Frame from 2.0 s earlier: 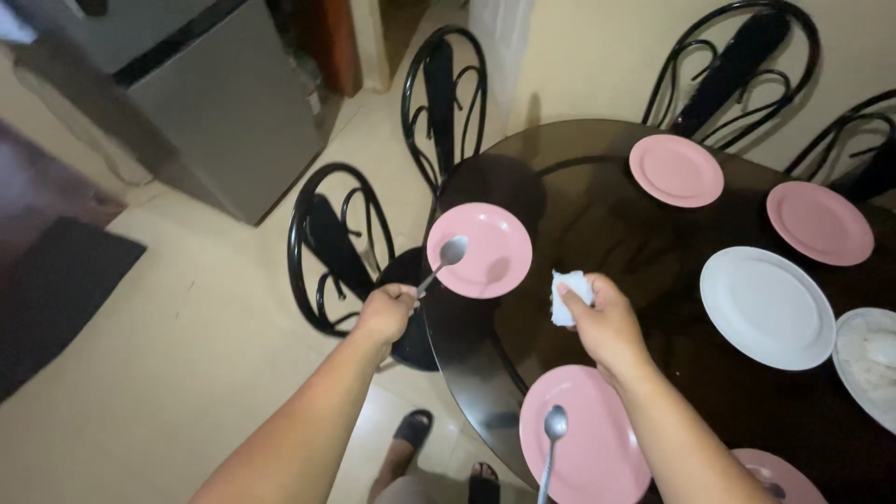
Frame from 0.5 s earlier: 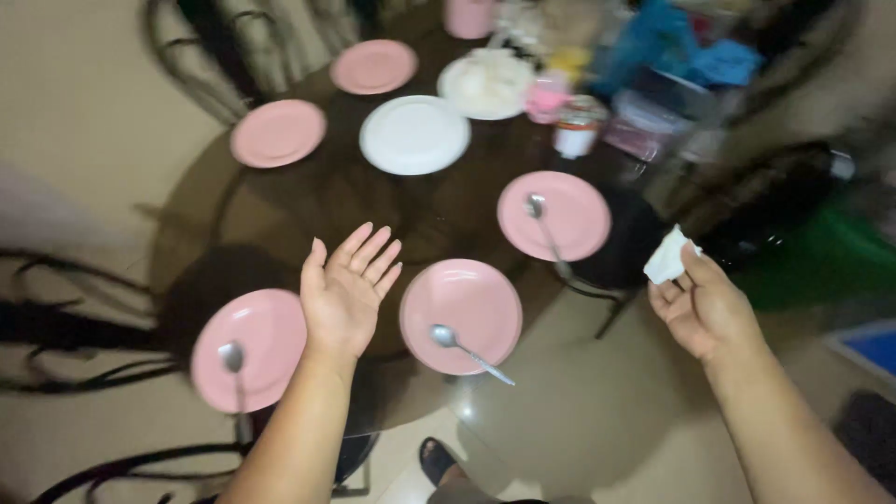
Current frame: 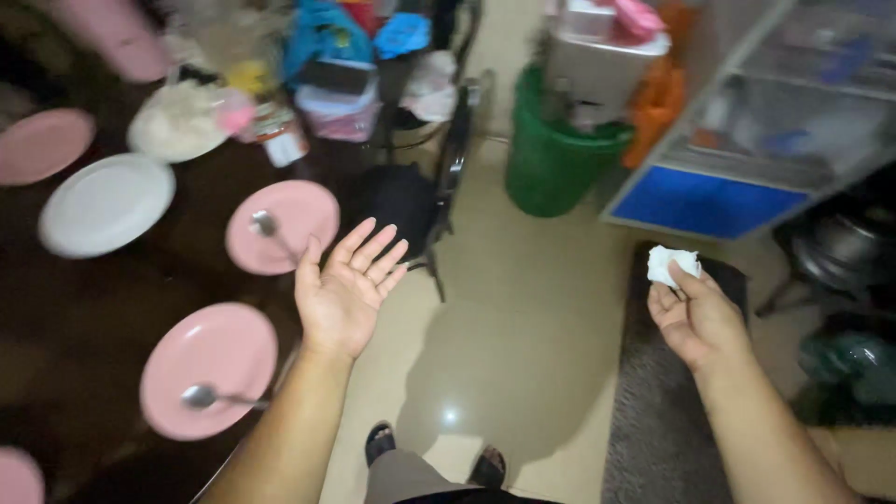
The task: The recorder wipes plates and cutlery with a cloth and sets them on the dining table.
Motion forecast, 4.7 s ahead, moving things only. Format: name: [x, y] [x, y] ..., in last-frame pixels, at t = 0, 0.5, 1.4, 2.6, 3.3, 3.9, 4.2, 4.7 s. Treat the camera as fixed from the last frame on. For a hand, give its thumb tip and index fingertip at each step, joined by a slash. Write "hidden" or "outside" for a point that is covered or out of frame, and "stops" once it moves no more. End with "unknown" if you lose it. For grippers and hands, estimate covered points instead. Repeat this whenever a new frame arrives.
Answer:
white wiping cloth: [672, 266] [882, 327] outside outside outside outside outside outside
left hand: [309, 239]/[372, 221] [601, 179]/[647, 185] outside outside [886, 30]/[869, 30] [878, 3]/[860, 9] outside outside
right hand: [676, 267]/[679, 258] outside outside outside outside outside outside outside

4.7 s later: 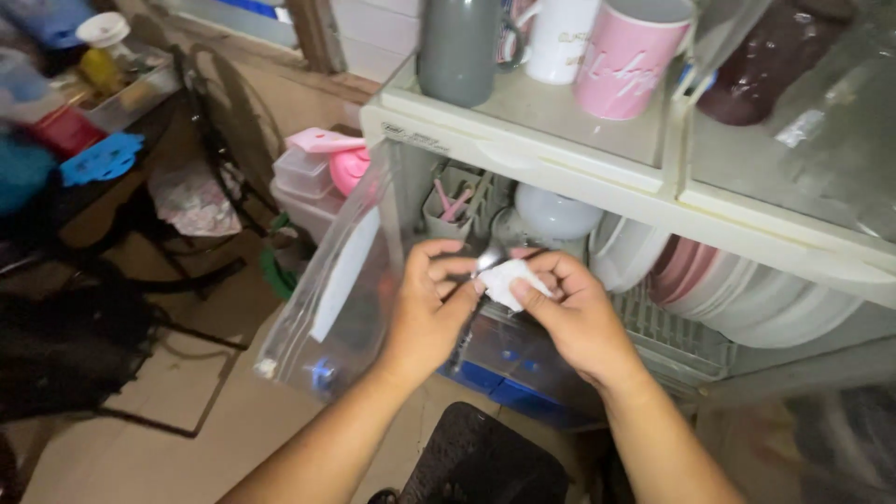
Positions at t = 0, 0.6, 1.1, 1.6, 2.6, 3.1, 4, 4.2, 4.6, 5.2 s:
white wiping cloth: [510, 283] [443, 292] outside outside outside outside outside outside outside outside
metal spoon: [473, 291] [412, 369] outside outside outside outside outside outside outside outside
left hand: [477, 283]/[456, 247] [406, 407]/[422, 394] outside outside outside outside outside outside outside outside
right hand: [519, 285]/[518, 278] [444, 289]/[450, 272] outside/[155, 503] outside outside outside outside outside outside outside

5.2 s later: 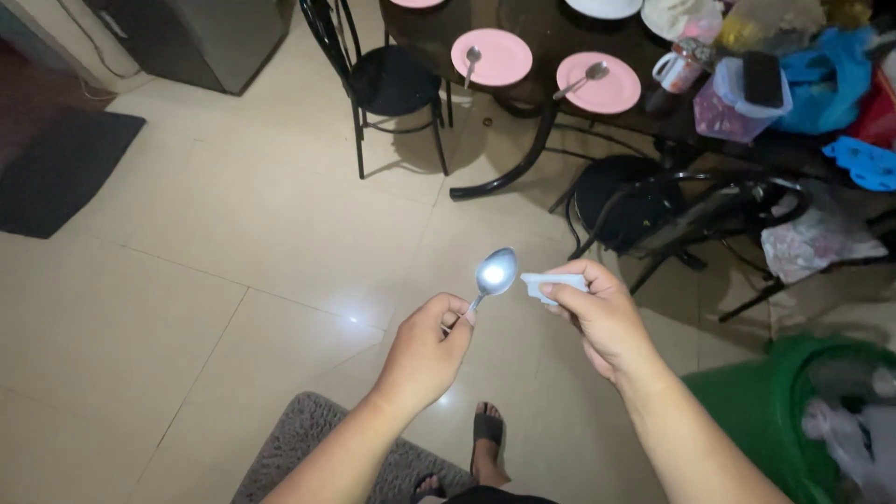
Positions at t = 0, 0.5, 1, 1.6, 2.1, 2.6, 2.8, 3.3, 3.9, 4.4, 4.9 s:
white wiping cloth: [554, 286] [557, 260] [535, 260] [505, 264] [543, 218] [511, 244] [507, 240] [475, 215] [364, 240] [362, 231] [416, 153]
metal spoon: [480, 295] [484, 282] [491, 287] [488, 286] [501, 264] [494, 257] [491, 252] [458, 227] [379, 189] [375, 182] [387, 181]
left hand: [469, 319]/[468, 318] [476, 305]/[472, 300] [477, 313]/[474, 300] [480, 302]/[477, 301] [470, 314]/[492, 284] [473, 293]/[493, 266] [471, 290]/[489, 263] [425, 252]/[457, 237] [300, 210]/[386, 195] [295, 209]/[380, 194] [348, 214]/[379, 200]
right hand: [548, 288]/[550, 279] [556, 256]/[537, 248] [524, 269]/[527, 253] [511, 271]/[506, 259] [533, 222]/[540, 208] [520, 259]/[506, 232] [512, 248]/[502, 225] [477, 221]/[471, 204] [375, 247]/[360, 230] [372, 238]/[357, 224] [407, 155]/[417, 142]

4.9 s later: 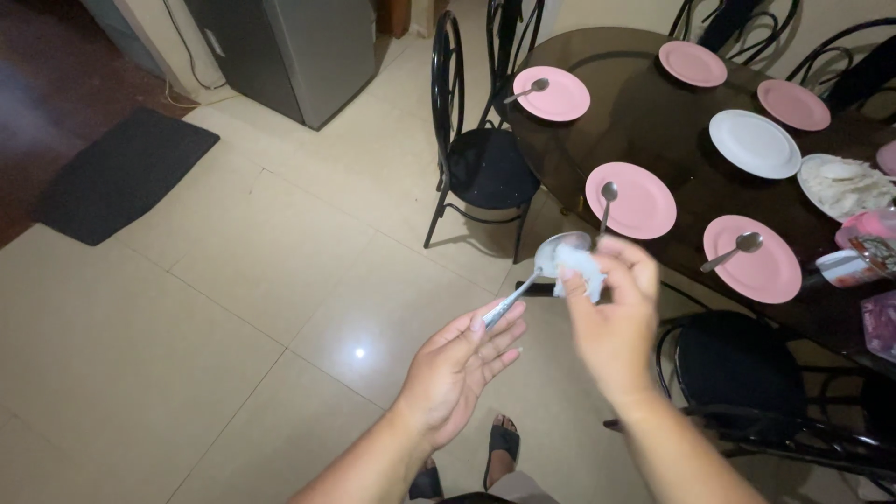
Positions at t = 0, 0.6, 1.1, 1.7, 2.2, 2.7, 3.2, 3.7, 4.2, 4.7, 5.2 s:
white wiping cloth: [580, 272] [593, 261] [577, 270] [611, 242] [679, 209] [671, 182] [556, 143] [468, 54] [425, 13] outside outside
metal spoon: [525, 286] [524, 295] [530, 290] [577, 253] [666, 203] [669, 166] [585, 118] [463, 50] [384, 14] outside outside
left hand: [474, 317]/[505, 302] [475, 323]/[488, 326] [487, 317]/[504, 320] [532, 262]/[558, 274] [613, 212]/[633, 227] [620, 180]/[639, 196] [535, 111]/[565, 134] [434, 47]/[460, 62] [345, 12]/[373, 25] outside outside
right hand: [569, 271]/[583, 258] [594, 257]/[592, 251] [570, 264]/[576, 262] [613, 257]/[616, 234] [679, 221]/[684, 200] [668, 192]/[669, 173] [550, 149]/[550, 135] [462, 54]/[464, 52] [418, 9]/[420, 13] outside outside

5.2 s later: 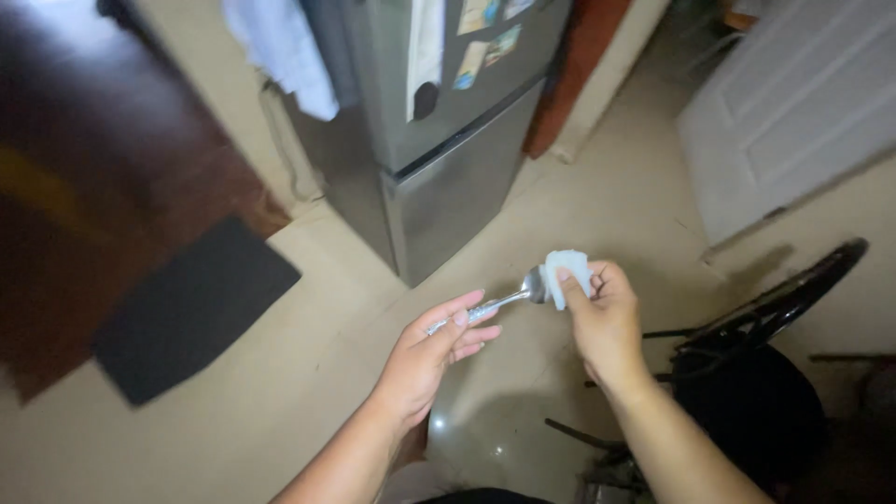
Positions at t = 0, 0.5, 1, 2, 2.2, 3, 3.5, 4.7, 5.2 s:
white wiping cloth: [567, 276] [555, 193] [588, 170] [653, 124] [653, 123] [750, 289] [757, 323] [766, 454] [706, 406]
metal spoon: [497, 302] [482, 181] [525, 141] [609, 66] [629, 79] [738, 193] [780, 240] [799, 389] [808, 412]
left hand: [464, 311]/[484, 294] [453, 179]/[473, 182] [483, 131]/[504, 142] [584, 54]/[596, 82] [601, 69]/[611, 98] [709, 191]/[710, 220] [761, 238]/[746, 259] [762, 369]/[761, 373] [786, 387]/[790, 403]
right hand: [566, 273]/[569, 273] [554, 186]/[556, 190] [588, 161]/[583, 162] [651, 116]/[653, 123] [650, 119]/[656, 122] [754, 280]/[754, 291] [767, 318]/[765, 330] [781, 459]/[768, 465] [716, 414]/[706, 421]

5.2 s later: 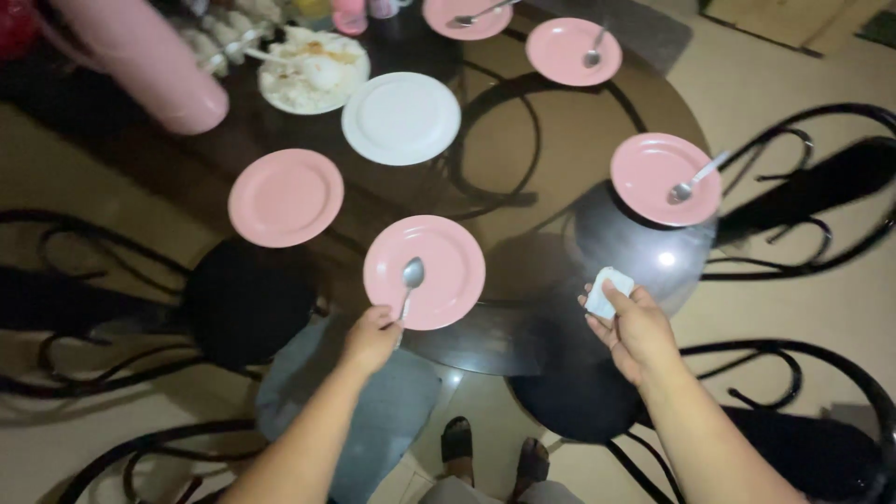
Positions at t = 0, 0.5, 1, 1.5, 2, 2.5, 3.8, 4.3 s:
white wiping cloth: [608, 291] [808, 379] outside outside outside outside outside outside
left hand: [398, 324]/[388, 310] [499, 234]/[506, 228] [873, 303]/[860, 322] outside outside outside outside outside
right hand: [609, 282]/[603, 278] [851, 375]/[819, 364] outside outside outside outside outside outside

